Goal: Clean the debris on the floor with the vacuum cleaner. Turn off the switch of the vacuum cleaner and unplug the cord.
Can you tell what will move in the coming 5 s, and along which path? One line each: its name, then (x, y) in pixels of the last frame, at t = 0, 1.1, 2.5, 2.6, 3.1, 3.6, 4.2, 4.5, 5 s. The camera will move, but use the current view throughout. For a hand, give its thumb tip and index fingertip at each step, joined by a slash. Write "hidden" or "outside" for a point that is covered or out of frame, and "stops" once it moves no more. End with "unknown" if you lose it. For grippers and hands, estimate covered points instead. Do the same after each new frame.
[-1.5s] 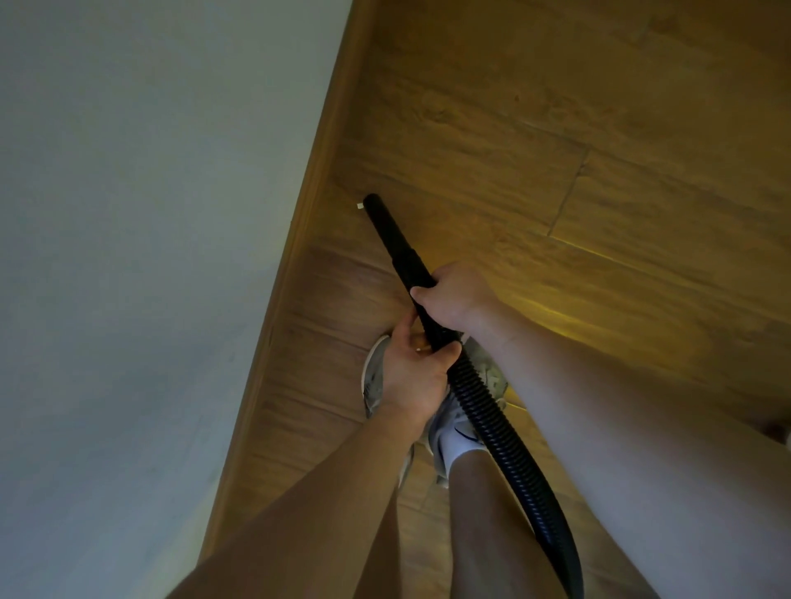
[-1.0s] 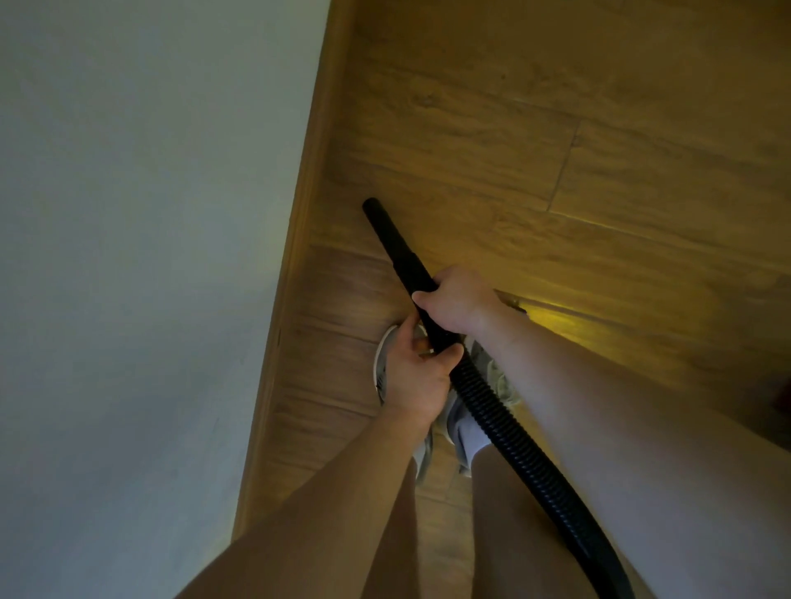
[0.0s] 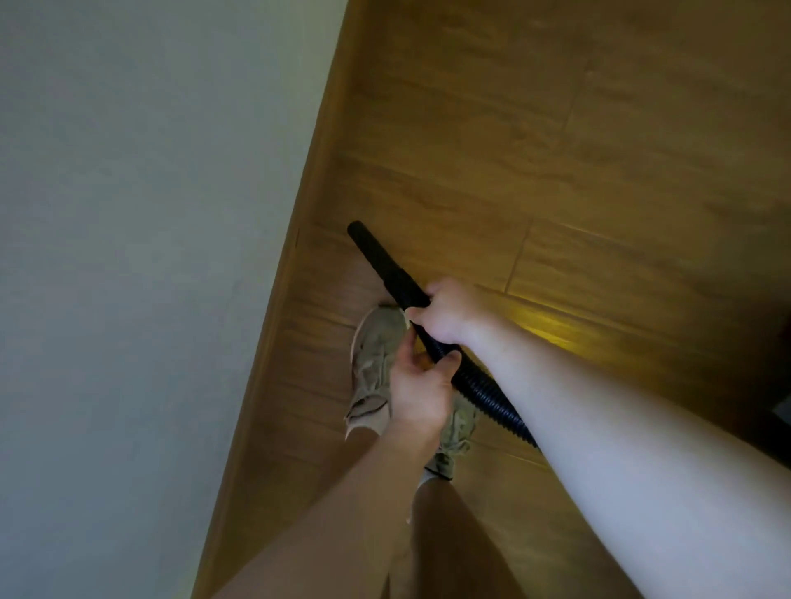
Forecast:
black ribbed vacuum hose with nozzle: (476, 385) (382, 531) outside outside outside outside outside outside outside
left hand: (456, 353)/(425, 318) (355, 518)/(328, 475) outside outside outside outside outside outside outside
right hand: (406, 308)/(419, 310) (317, 460)/(329, 457) outside outside outside outside outside outside outside

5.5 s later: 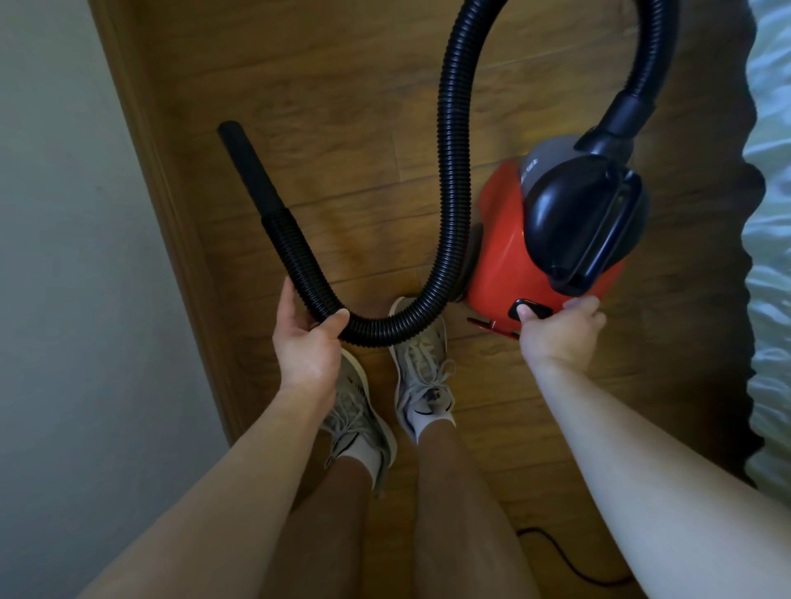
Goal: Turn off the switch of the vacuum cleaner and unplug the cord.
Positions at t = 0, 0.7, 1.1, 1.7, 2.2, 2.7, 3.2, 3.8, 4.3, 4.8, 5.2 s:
black ribbed vacuum hose with nozzle: (455, 204) (456, 206) (453, 204) (423, 177) outside stops
left hand: (345, 315)/(293, 276) (352, 311)/(301, 272) (347, 311)/(296, 277) (327, 290)/(285, 285) (342, 290)/(287, 291) (343, 267)/(299, 252) (320, 251)/(280, 216) (375, 198)/(345, 117) unknown
right hand: (521, 305)/(566, 302) (523, 304)/(566, 299) (524, 305)/(568, 299) (522, 305)/(568, 300) (523, 307)/(566, 302) (510, 315)/(543, 304) (531, 334)/(552, 304) (676, 299)/(682, 245) unknown

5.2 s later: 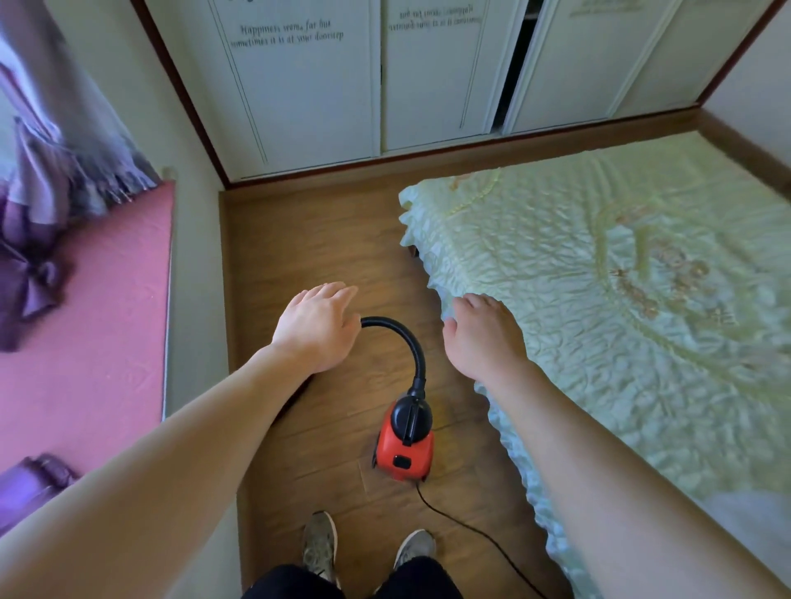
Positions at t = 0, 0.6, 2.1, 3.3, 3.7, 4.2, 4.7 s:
left hand: (355, 304)/(353, 278) (393, 258)/(390, 227) outside unknown
right hand: (454, 315)/(459, 315) (499, 278)/(507, 264) outside unknown

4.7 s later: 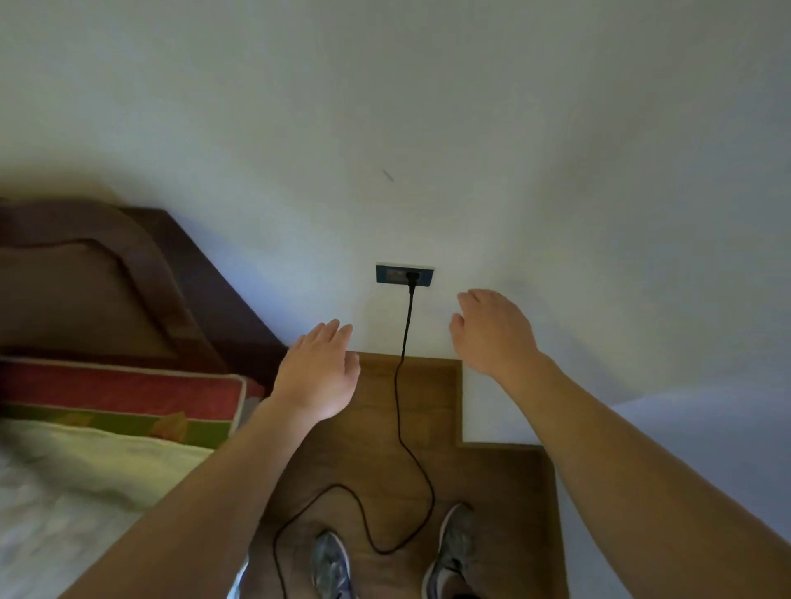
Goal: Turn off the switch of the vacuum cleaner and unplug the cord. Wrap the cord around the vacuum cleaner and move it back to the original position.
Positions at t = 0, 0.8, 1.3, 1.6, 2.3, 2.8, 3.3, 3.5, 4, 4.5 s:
black power cord with plug: (397, 389) (397, 389) (409, 326) (409, 329) (407, 363) (393, 374) (329, 426) (296, 475) outside outside
left hand: (357, 349)/(350, 318) (411, 352)/(400, 335) (408, 356)/(408, 355) (407, 362)/(410, 364) (404, 405)/(407, 405) (393, 414)/(395, 411) (343, 461)/(345, 458) (313, 505)/(317, 505) outside outside
right hand: (458, 309)/(462, 299) (417, 289)/(419, 286) (412, 282)/(404, 288) (413, 284)/(403, 288) (412, 321)/(405, 319) (394, 331)/(386, 329) (315, 388)/(308, 383) (277, 434)/(270, 439) (148, 590)/(141, 595) outside

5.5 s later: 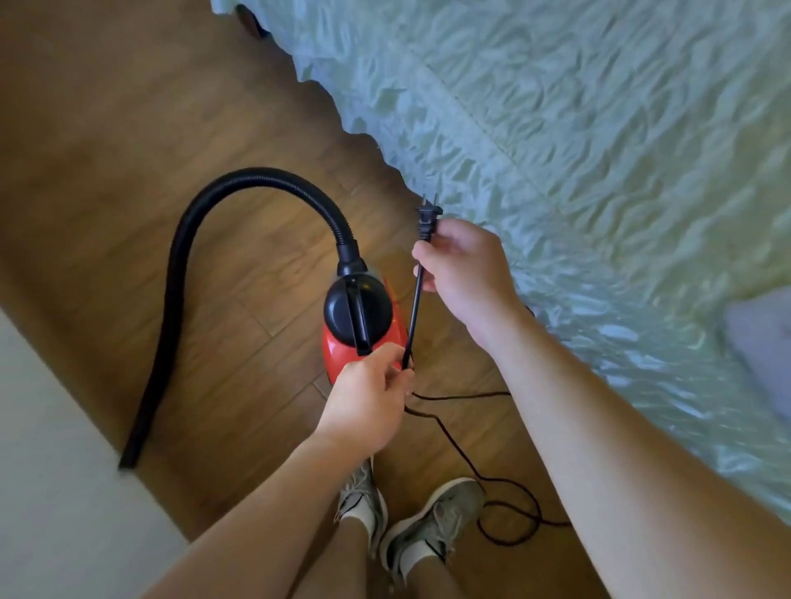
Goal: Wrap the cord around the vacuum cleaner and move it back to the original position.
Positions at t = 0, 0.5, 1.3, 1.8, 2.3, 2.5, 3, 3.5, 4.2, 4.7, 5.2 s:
black ribbed vacuum hose with nozzle: (204, 201) (204, 201) (204, 201) (204, 201) (204, 201) (204, 201) (204, 201) (204, 201) (210, 207) (193, 240) (271, 275)
black power cord with plug: (415, 306) (348, 308) (356, 319) (355, 320) (358, 322) (358, 323) (355, 330) stops
left hand: (408, 368)/(417, 368) (353, 358)/(358, 357) (362, 357)/(366, 359) (357, 359)/(362, 361) (362, 357)/(365, 359) (360, 357)/(362, 359) (324, 317)/(325, 310) (310, 228)/(319, 191) (279, 206)/(283, 183) (277, 220)/(274, 202) (256, 269)/(249, 264)
right hand: (422, 247)/(418, 254) (341, 264)/(332, 256) (345, 290)/(338, 275) (346, 291)/(345, 271) (349, 293)/(344, 271) (352, 293)/(346, 270) (351, 292)/(352, 269) (353, 292)/(353, 271) (352, 292)/(354, 270) (350, 291)/(351, 270) (352, 290)/(356, 286)

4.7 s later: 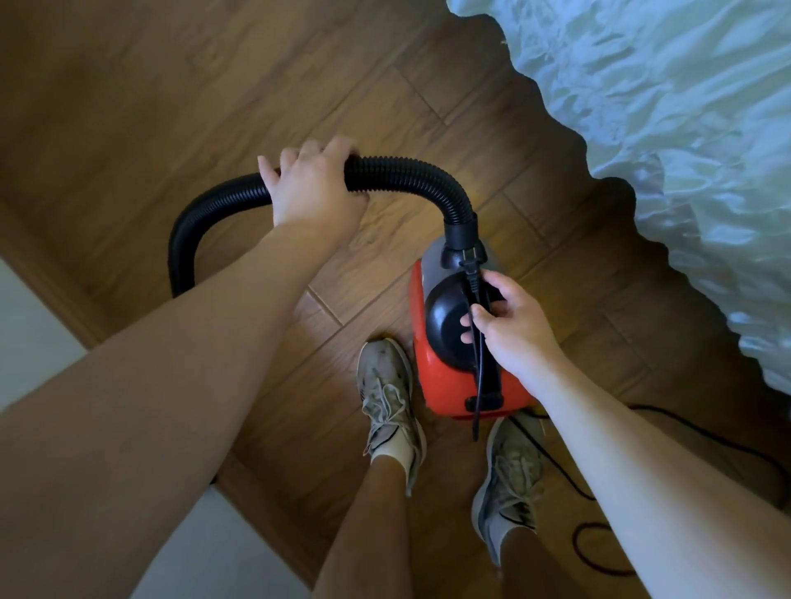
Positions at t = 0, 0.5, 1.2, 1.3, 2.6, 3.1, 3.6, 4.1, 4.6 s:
black ribbed vacuum hose with nozzle: (235, 195) (332, 258) (357, 342) (361, 348) (325, 354) (199, 371) hidden hidden hidden
red and black canister vacuum cleaner: (463, 331) (463, 331) (465, 334) (465, 334) (469, 318) (457, 308) (451, 295) hidden hidden
black power cord with plug: (480, 364) (479, 369) (479, 376) (478, 379) (477, 379) (485, 410) hidden hidden hidden
left hand: (359, 191)/(353, 158) (332, 272)/(319, 261) (378, 358)/(349, 325) (381, 367)/(354, 327) (347, 364)/(348, 353) (300, 401)/(264, 339) unknown
right hand: (475, 306)/(474, 268) (477, 303)/(481, 295) (477, 304)/(466, 309) (477, 305)/(464, 311) (471, 299)/(460, 321) (463, 269)/(448, 314) unknown

